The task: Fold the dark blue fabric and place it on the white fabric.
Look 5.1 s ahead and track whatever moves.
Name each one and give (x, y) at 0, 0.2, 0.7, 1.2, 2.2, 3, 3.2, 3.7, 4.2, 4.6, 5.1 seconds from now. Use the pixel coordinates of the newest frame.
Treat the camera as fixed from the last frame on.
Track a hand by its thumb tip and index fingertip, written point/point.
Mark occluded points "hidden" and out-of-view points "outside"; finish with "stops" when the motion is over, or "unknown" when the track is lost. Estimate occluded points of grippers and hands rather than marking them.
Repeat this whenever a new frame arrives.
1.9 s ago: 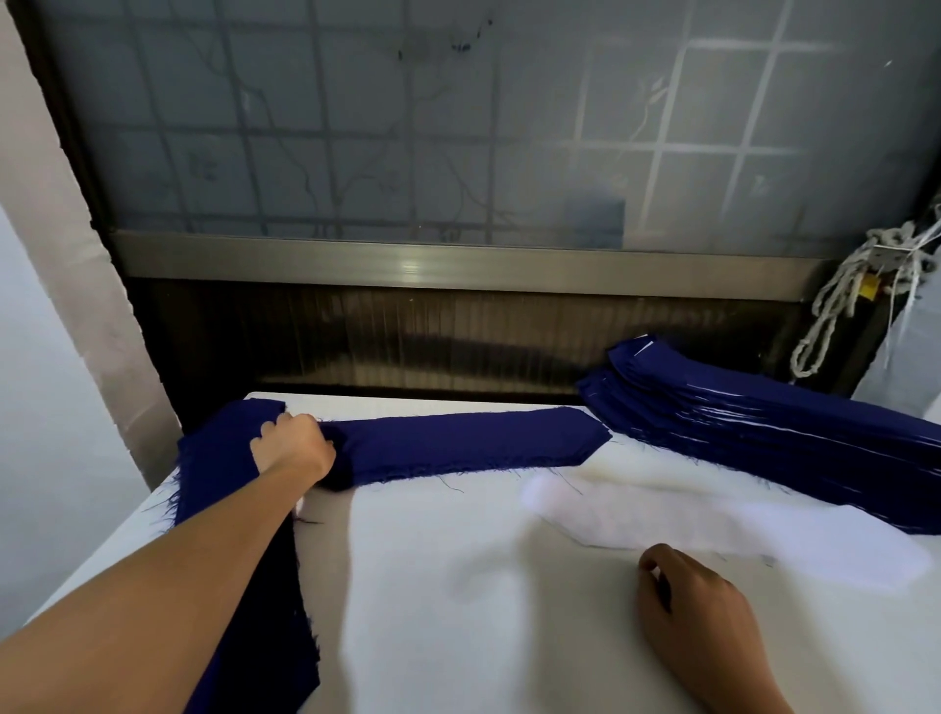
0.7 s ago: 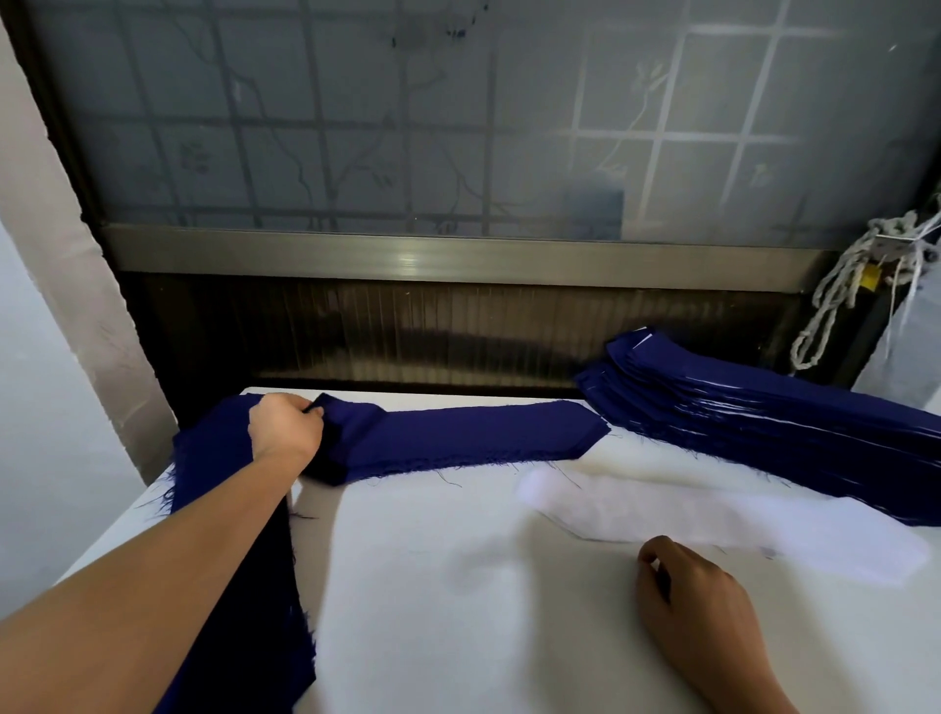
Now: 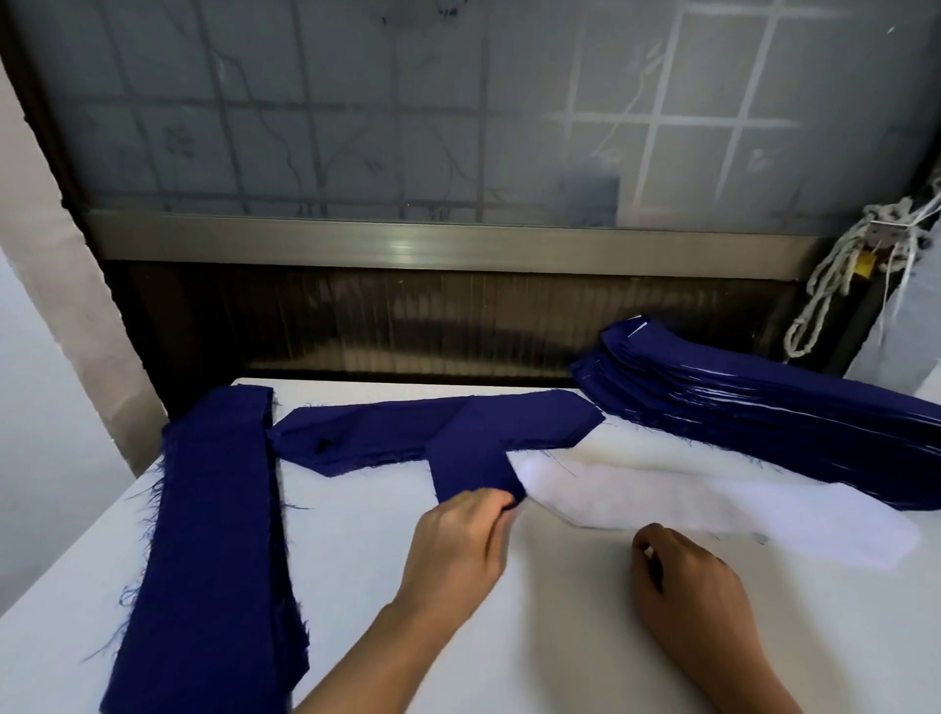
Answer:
dark blue fabric strip: (478, 437) (502, 463) (557, 484) (545, 523) (574, 574) (567, 573) (569, 574) (567, 575) stops
left hand: (507, 506)/(505, 510) (532, 565)/(555, 564) (520, 526)/(541, 519) (396, 464)/(392, 457) (377, 498)/(385, 488) (448, 515)/(448, 516) (443, 513)/(445, 516) (444, 511)/(442, 518) (450, 509)/(447, 516) (449, 510)/(450, 516) (444, 515)/(449, 522)
right hand: (645, 565)/(640, 562) (623, 578)/(623, 521) (605, 570)/(592, 562) (697, 536)/(688, 532) (787, 578)/(794, 535) (708, 562)/(722, 585) (718, 566)/(729, 585) (590, 488)/(592, 476) (589, 498)/(587, 495) (583, 492)/(588, 496) (573, 485)/(564, 475)

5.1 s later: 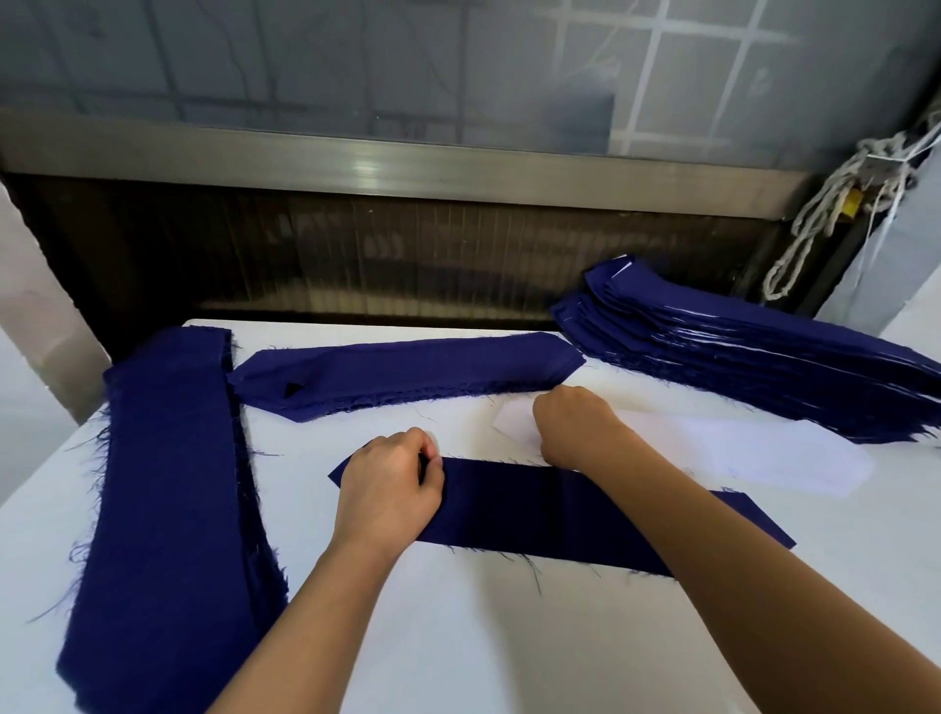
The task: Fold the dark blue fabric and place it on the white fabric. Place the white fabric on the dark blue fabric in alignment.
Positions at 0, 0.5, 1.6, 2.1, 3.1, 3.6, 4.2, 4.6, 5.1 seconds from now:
white fabric strip: (684, 445) (690, 452) (652, 471) (639, 478) (564, 457) (598, 465) (610, 516) (582, 516) (583, 512)
left hand: (426, 458)/(431, 465) (425, 458)/(432, 464) (479, 424)/(492, 455) (483, 445)/(454, 471) (387, 403)/(398, 408) (348, 403)/(352, 431) (367, 440)/(361, 461) (377, 444)/(370, 464) (378, 448)/(371, 454)
right hand: (556, 427)/(547, 416) (580, 436)/(587, 453) (513, 466)/(516, 470) (528, 466)/(520, 418) (687, 485)/(663, 453) (763, 473)/(780, 465) (773, 506)/(759, 519) (673, 544)/(661, 529) (692, 554)/(696, 554)

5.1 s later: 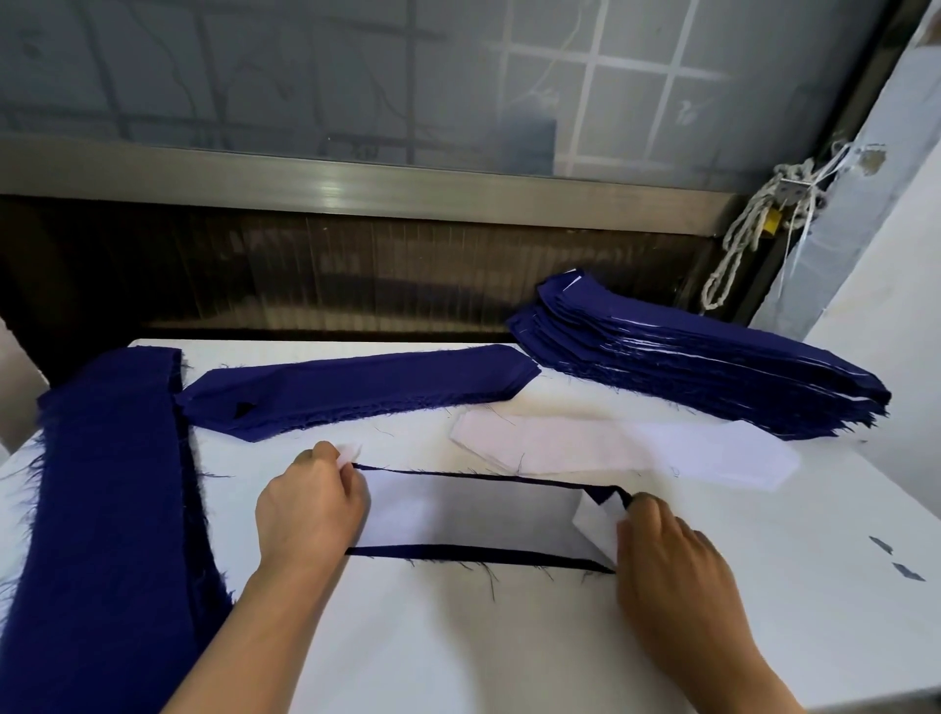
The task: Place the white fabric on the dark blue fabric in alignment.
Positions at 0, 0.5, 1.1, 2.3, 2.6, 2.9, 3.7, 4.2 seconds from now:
white fabric strip: (493, 514) (498, 518) (516, 530) (513, 512) (517, 517) (525, 518) (531, 518) (521, 527)
left hand: (332, 465)/(326, 471) (333, 464)/(326, 469) (334, 464)/(328, 471) (324, 460)/(323, 477) (319, 472)/(322, 486) (344, 461)/(341, 487) (342, 473)/(340, 493) (356, 480)/(365, 458)
right hand: (635, 552)/(636, 551) (665, 558)/(667, 562) (701, 566)/(682, 564) (707, 514)/(716, 541) (713, 521)/(724, 551) (728, 522)/(740, 555) (735, 529)/(747, 555) (690, 501)/(691, 479)

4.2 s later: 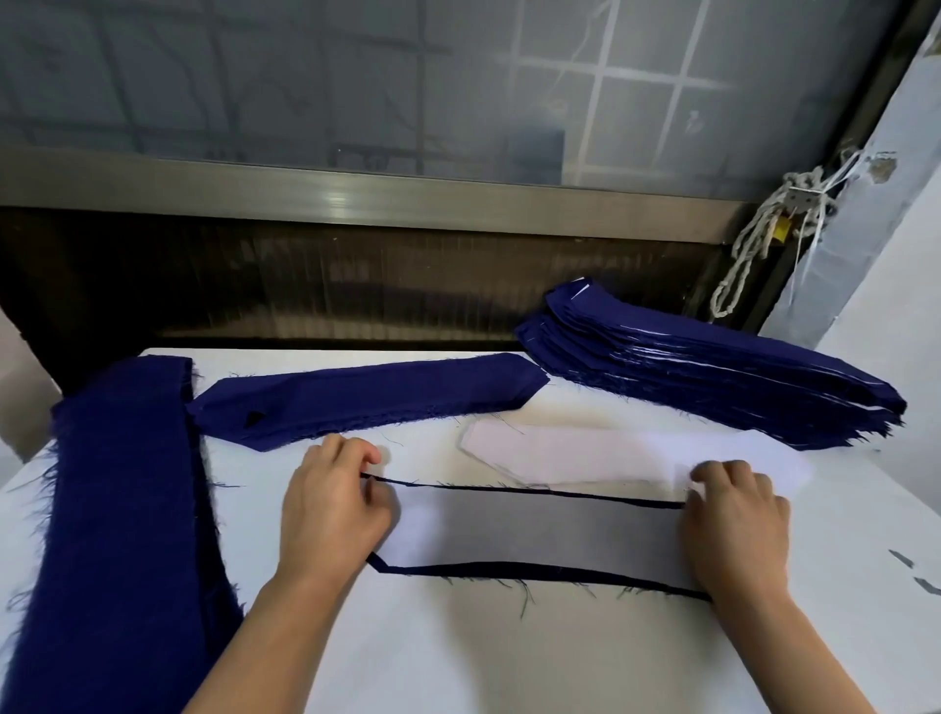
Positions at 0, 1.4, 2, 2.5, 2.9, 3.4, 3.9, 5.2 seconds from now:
white fabric strip: (632, 455) (663, 451) (588, 463) (588, 477) (534, 468) (527, 462) (547, 512) (538, 524)
left hand: (367, 490)/(376, 468) (380, 486)/(384, 492) (413, 448)/(428, 492) (454, 485)/(463, 481) (391, 443)/(394, 445) (337, 433)/(348, 439) (340, 475)/(339, 500) (351, 499)/(353, 480)
right hand: (703, 512)/(704, 490) (599, 434)/(594, 433) (493, 468)/(495, 473) (499, 496)/(477, 445) (573, 482)/(554, 453) (710, 467)/(699, 460) (734, 500)/(742, 478) (727, 524)/(730, 512)

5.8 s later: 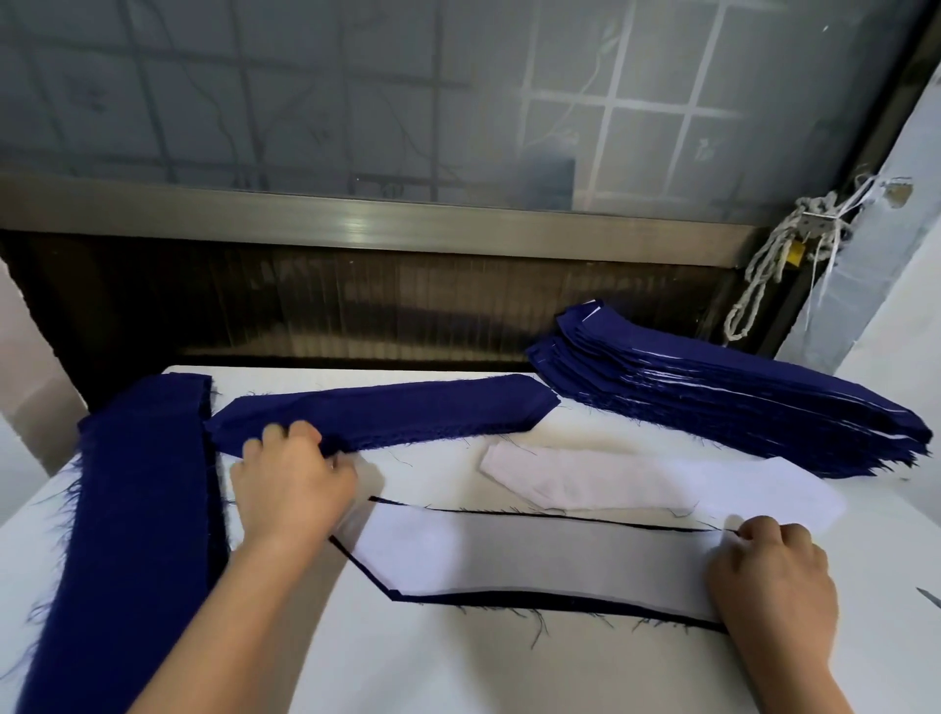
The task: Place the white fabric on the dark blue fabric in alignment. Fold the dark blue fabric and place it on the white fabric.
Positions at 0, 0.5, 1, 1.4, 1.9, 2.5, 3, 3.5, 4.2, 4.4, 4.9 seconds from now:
dark blue fabric strip: (387, 412) (393, 413) (395, 411) (397, 411) (431, 435) (458, 438) (508, 492) (559, 535) (543, 565) (544, 564) (551, 566)
left hand: (336, 455)/(308, 440) (281, 420)/(269, 430) (297, 423)/(271, 401) (289, 406)/(274, 407) (431, 510)/(445, 491) (383, 483)/(395, 471) (338, 461)/(341, 457) (358, 480)/(336, 522) (351, 506)/(346, 518) (352, 509)/(347, 515) (342, 514)/(330, 497)
right hand: (746, 560)/(755, 549) (734, 556)/(748, 555) (729, 558)/(746, 564) (729, 555)/(748, 547) (581, 537)/(589, 491) (485, 495)/(476, 492) (688, 495)/(673, 487) (762, 517)/(775, 565) (738, 550)/(755, 577) (743, 552)/(747, 560) (778, 576)/(790, 535)

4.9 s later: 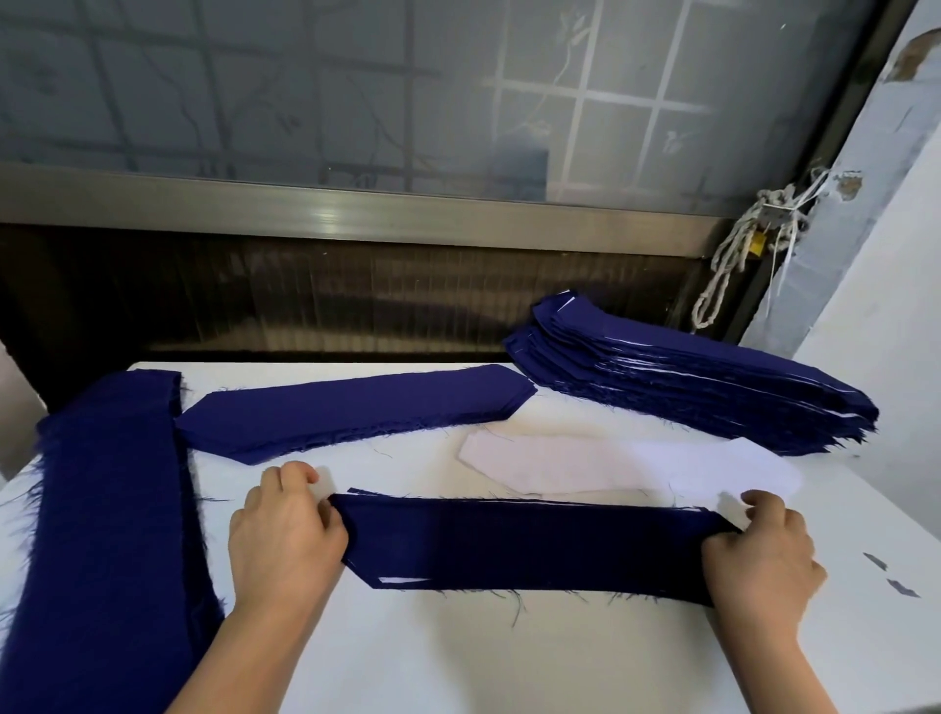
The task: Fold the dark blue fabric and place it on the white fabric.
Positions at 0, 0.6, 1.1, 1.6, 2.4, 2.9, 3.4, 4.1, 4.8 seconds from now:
dark blue fabric strip: (529, 546) (538, 546) (541, 542) (534, 536) (146, 528) (116, 558) (110, 454) stops
left hand: (321, 506)/(308, 490) (356, 503)/(346, 474) (360, 503)/(358, 497) (342, 475)/(330, 498) (4, 318)/(39, 320) (108, 349)/(129, 351) (215, 394)/(209, 385) (271, 409)/(252, 416) (298, 428)/(301, 434)
right hand: (741, 548)/(752, 509) (714, 528)/(722, 504) (716, 519)/(717, 513) (719, 515)/(713, 515) unknown

